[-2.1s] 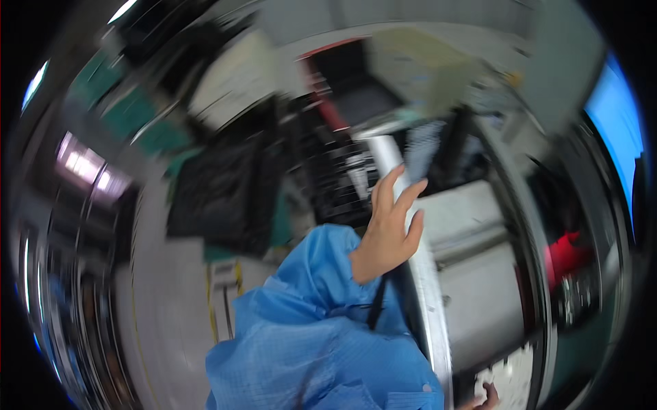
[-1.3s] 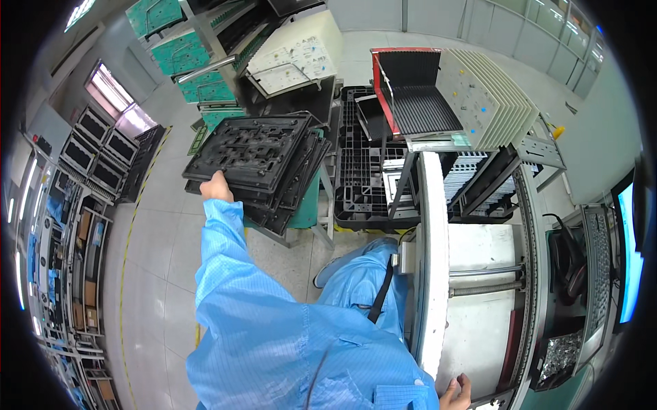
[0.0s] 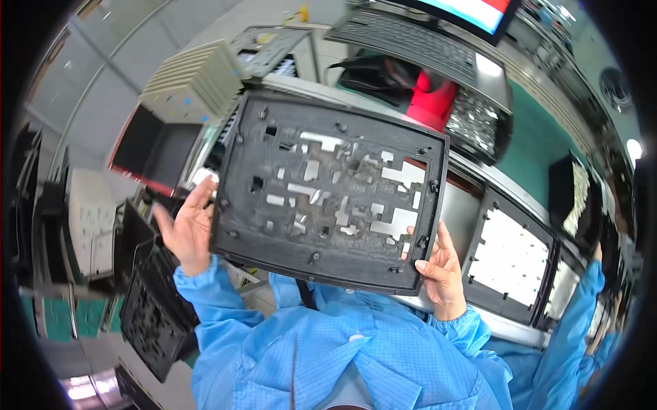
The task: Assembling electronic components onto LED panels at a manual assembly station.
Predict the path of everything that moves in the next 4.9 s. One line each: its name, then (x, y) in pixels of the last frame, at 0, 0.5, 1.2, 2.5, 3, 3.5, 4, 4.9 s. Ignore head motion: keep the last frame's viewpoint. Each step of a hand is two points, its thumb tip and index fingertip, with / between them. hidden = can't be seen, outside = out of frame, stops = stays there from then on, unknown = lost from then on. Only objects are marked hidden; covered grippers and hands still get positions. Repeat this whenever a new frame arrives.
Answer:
black carrier tray: (331, 191) (373, 196) (384, 201) stops
white circuit board: (177, 105) (177, 105) (179, 109) (401, 179) (388, 193) (387, 199) stops
left hand: (151, 205)/(204, 177) (285, 144)/(296, 163) (176, 106)/(165, 87) (346, 130)/(366, 112) (343, 141)/(363, 128) (340, 157)/(362, 145) (329, 176)/(338, 173) (357, 133)/(360, 128)
right hand: (417, 264)/(432, 215) (428, 266)/(449, 231) (474, 244)/(494, 227) (467, 208)/(482, 187) (462, 205)/(466, 183) (472, 206)/(477, 190) (458, 210)/(458, 209) (464, 190)/(467, 183)

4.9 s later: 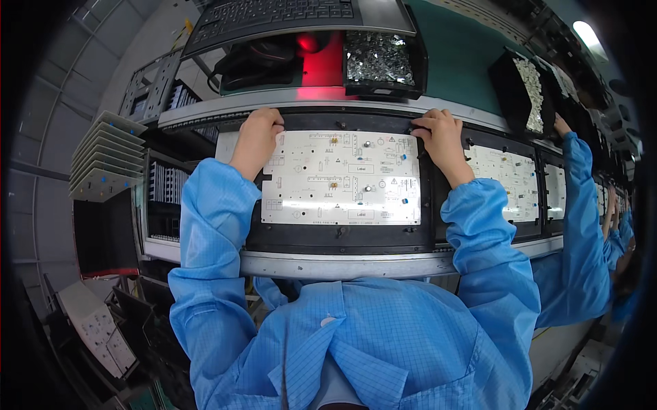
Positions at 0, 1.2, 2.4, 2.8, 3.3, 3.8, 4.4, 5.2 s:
black carrier tray: (341, 180) (342, 181) (337, 183) (341, 179) (343, 179) (327, 178) (323, 178) (331, 170)
white circuit board: (341, 177) (338, 176) (334, 175) (333, 173) (336, 173) (325, 172) (322, 163) (322, 163)
left hand: (277, 125)/(278, 118) (274, 149)/(273, 141) (259, 205)/(260, 200) (263, 234)/(265, 220) (263, 219)/(271, 213) (326, 124)/(327, 110) (355, 68)/(356, 70) (363, 65)/(365, 58)
right hand: (419, 131)/(418, 122) (370, 129)/(360, 112) (407, 238)/(412, 222) (417, 211)/(423, 198) (345, 216)/(343, 206) (410, 194)/(420, 197) (414, 173)/(409, 169) (400, 179)/(395, 177)

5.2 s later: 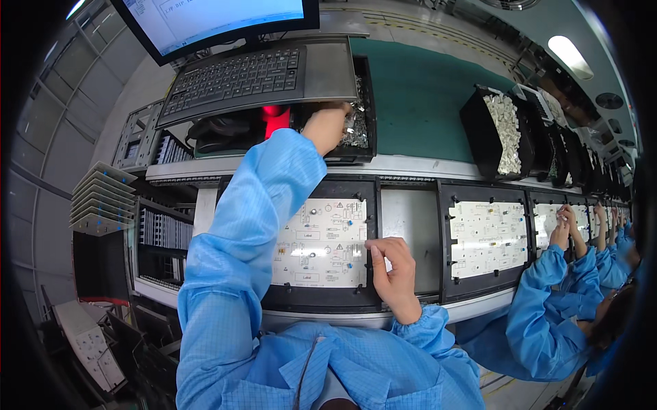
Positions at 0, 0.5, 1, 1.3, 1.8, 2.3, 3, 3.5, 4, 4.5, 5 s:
black carrier tray: (306, 244) (301, 245) (300, 245) (284, 242) stops
handful of small metal terminals: hidden (336, 131) (327, 237) (329, 239) (300, 238) stops
left hand: (344, 125)/(347, 117) (335, 127)/(341, 122) (326, 234)/(332, 225) (314, 235)/(317, 229) (314, 238)/(313, 234) (277, 234)/(280, 232) (320, 206)/(319, 201) (312, 195)/(314, 187) (300, 219)/(301, 217) (266, 240)/(272, 234) (264, 229)/(267, 223)
right hand: (376, 247)/(371, 244) (378, 244)/(371, 242) (373, 243)/(369, 240) (344, 244)/(345, 237) (358, 244)/(355, 239) (387, 233)/(382, 230) (378, 236)/(375, 231) (375, 234)/(376, 228) (342, 201)/(349, 186) (346, 200)/(357, 182) (319, 234)/(316, 231)

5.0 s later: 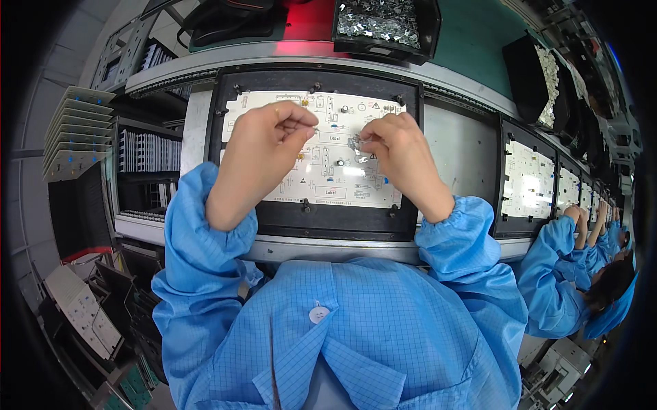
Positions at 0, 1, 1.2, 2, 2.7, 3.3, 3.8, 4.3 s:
left hand: (309, 130)/(312, 122) (380, 107)/(378, 102) (381, 106)/(379, 104) (360, 120)/(365, 113) (340, 121)/(350, 117) (302, 160)/(306, 152) (368, 164)/(371, 153) (371, 160)/(372, 152)
right hand: (372, 142)/(370, 139) (443, 124)/(440, 125) (441, 125)/(441, 125) (411, 112)/(416, 101) (415, 108)/(422, 89) (384, 158)/(386, 152) (423, 149)/(419, 153) (426, 152)/(424, 153)

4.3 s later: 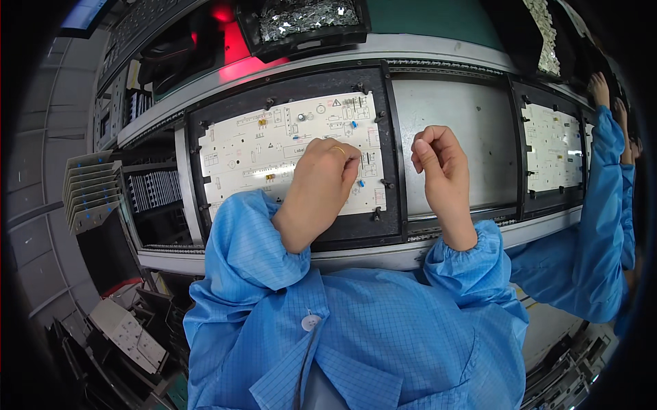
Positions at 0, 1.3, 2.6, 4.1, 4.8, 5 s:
left hand: (354, 164)/(354, 155) (302, 153)/(301, 143) (352, 160)/(354, 151) (328, 155)/(327, 145) (312, 137)/(309, 134) (235, 50)/(237, 32)
right hand: (416, 142)/(415, 142) (386, 153)/(386, 142) (421, 134)/(420, 132) (389, 150)/(388, 135) (418, 160)/(423, 149) (409, 161)/(417, 148)

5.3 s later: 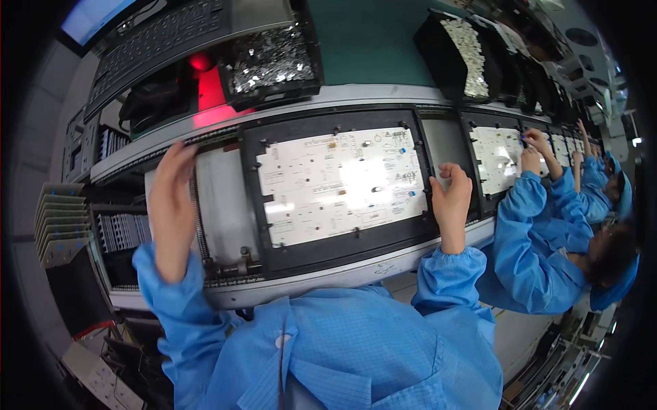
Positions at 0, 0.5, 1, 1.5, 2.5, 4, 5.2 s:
black carrier tray: (341, 189) (315, 178) hidden hidden (358, 175) stops
white circuit board: (341, 186) (310, 180) hidden hidden (350, 177) stops
black carrier tray: hidden hidden outside outside (102, 267) (171, 215) (153, 222)
white circuit board: (64, 252) (64, 252) (64, 252) (64, 252) (64, 252) (64, 252) (56, 219)
left hand: (180, 171)/(189, 149) (113, 338)/(104, 338) outside outside (75, 352)/(91, 302) (115, 252)/(124, 250) (30, 260)/(25, 240)
right hand: (436, 179)/(442, 168) (255, 263)/(255, 249) (259, 223)/(273, 210) (240, 211)/(240, 200) (217, 250)/(207, 198) (275, 229)/(264, 176) (254, 197)/(257, 136)

